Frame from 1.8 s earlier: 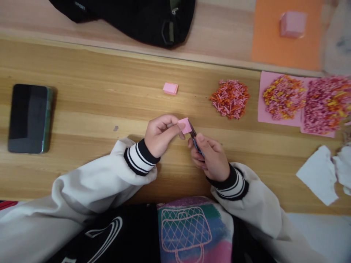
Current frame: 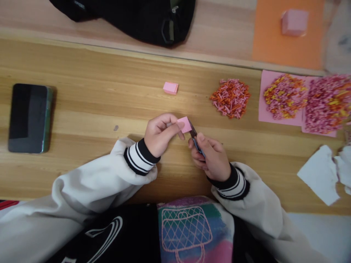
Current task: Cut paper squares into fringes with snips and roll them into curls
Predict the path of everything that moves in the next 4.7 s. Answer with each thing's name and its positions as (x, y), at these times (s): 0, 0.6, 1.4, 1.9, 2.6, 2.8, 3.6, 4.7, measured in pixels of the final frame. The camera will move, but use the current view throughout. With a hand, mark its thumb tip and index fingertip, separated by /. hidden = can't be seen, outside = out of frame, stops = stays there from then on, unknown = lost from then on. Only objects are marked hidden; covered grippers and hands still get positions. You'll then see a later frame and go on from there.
light blue thread snips: (196, 142) (196, 142) (199, 144) (209, 151) stops
small pink paper square: (185, 124) (184, 125) (198, 148) hidden hidden hidden hidden hidden
left hand: (187, 123)/(182, 132) (187, 124)/(181, 132) (189, 146)/(201, 152) unknown
right hand: (198, 132)/(191, 147) (199, 132)/(191, 147) (201, 151)/(197, 143) unknown

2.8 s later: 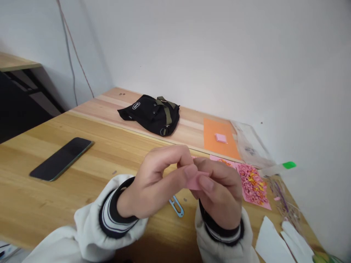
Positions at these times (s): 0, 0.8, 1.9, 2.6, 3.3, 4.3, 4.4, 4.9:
small pink paper square: (196, 180) (205, 186) (200, 182) (207, 177) (205, 177) (204, 171) stops
left hand: (198, 166)/(186, 187) (193, 177)/(185, 189) (200, 179)/(190, 186) (198, 162)/(209, 164) (202, 172)/(213, 170) (201, 161)/(208, 164) (202, 161)/(208, 164) (204, 159)/(208, 164)
right hand: (199, 175)/(202, 199) (210, 177)/(214, 203) (202, 176)/(210, 198) (208, 174)/(205, 189) (209, 175)/(207, 191) (206, 170)/(209, 189) (207, 169)/(210, 187) (208, 167)/(208, 187)

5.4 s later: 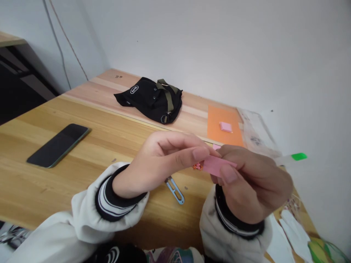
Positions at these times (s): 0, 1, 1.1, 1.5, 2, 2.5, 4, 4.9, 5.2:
small pink paper square: (217, 166) (217, 166) (217, 166) (216, 166) (217, 162) (220, 165) (224, 163) (223, 166) (223, 167)
left hand: (213, 151)/(223, 157) (214, 155)/(224, 158) (215, 156)/(226, 157) (216, 155)/(227, 156) (214, 158)/(218, 156) (217, 169)/(214, 166) (218, 173)/(220, 162) (220, 168)/(222, 170) (223, 165)/(220, 168)
right hand: (219, 162)/(223, 190) (219, 162)/(221, 188) (219, 162)/(221, 188) (218, 160)/(219, 186) (218, 161)/(212, 172) (219, 163)/(213, 164) (221, 162)/(216, 160) (222, 164)/(215, 164) (222, 165)/(215, 163)

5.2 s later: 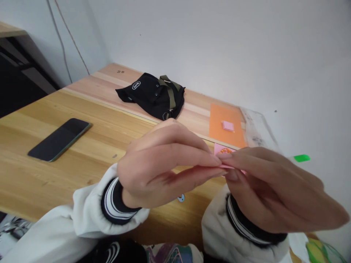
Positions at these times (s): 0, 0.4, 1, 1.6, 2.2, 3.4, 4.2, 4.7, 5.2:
small pink paper square: (227, 167) (226, 166) (228, 164) (224, 163) (224, 167) (231, 172) (234, 176) (233, 179) (223, 176)
left hand: (227, 166)/(224, 169) (221, 165)/(224, 166) (219, 164)/(227, 165) (206, 157)/(222, 160) (207, 161)/(219, 163) (229, 183)/(235, 179) (228, 178)/(231, 181) (228, 178)/(248, 188) (221, 184)/(216, 182)
right hand: (225, 165)/(218, 163) (224, 166)/(217, 164) (225, 164)/(210, 163) (222, 168)/(205, 165) (219, 164)/(213, 166) (224, 170)/(219, 174) (222, 170)/(222, 171) (223, 172)/(219, 173) (216, 169)/(214, 171)

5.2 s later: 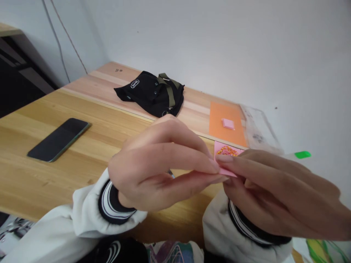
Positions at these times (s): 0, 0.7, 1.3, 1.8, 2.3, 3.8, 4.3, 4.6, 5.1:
small pink paper square: (227, 172) (217, 146) (208, 149) (216, 149) (216, 149) (219, 150) (218, 151) (221, 152) (218, 155)
left hand: (225, 180)/(220, 179) (213, 150)/(222, 147) (224, 162)/(226, 152) (215, 154)/(227, 149) (208, 153)/(224, 146) (211, 149)/(223, 147) (207, 148)/(222, 147) (209, 151)/(224, 149) (215, 157)/(225, 156)
right hand: (219, 165)/(217, 167) (220, 151)/(216, 153) (211, 152)/(212, 159) (218, 153)/(216, 158) (220, 153)/(216, 157) (220, 154)/(216, 158) (220, 154)/(219, 158) (220, 155)/(218, 157) (219, 158)/(216, 160)

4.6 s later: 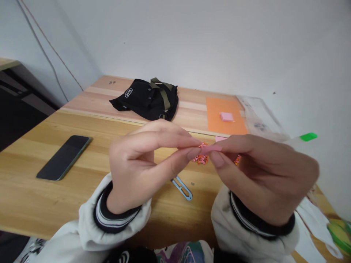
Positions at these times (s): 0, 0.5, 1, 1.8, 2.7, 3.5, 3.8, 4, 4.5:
small pink paper square: (210, 149) (207, 153) (203, 159) (211, 149) (212, 154) (215, 156) (213, 153) stops
left hand: (199, 150)/(209, 146) (204, 155)/(211, 153) (212, 170)/(202, 161) (203, 155)/(206, 152) (205, 161)/(204, 159) (209, 160)/(213, 157) (203, 155)/(212, 152) stops
right hand: (212, 152)/(208, 154) (210, 155)/(206, 157) (209, 156)/(199, 164) (214, 151)/(208, 151) (214, 153)/(210, 157) (215, 159)/(210, 164) (215, 156)/(208, 159) (216, 154)/(208, 157) (216, 154)/(209, 154)

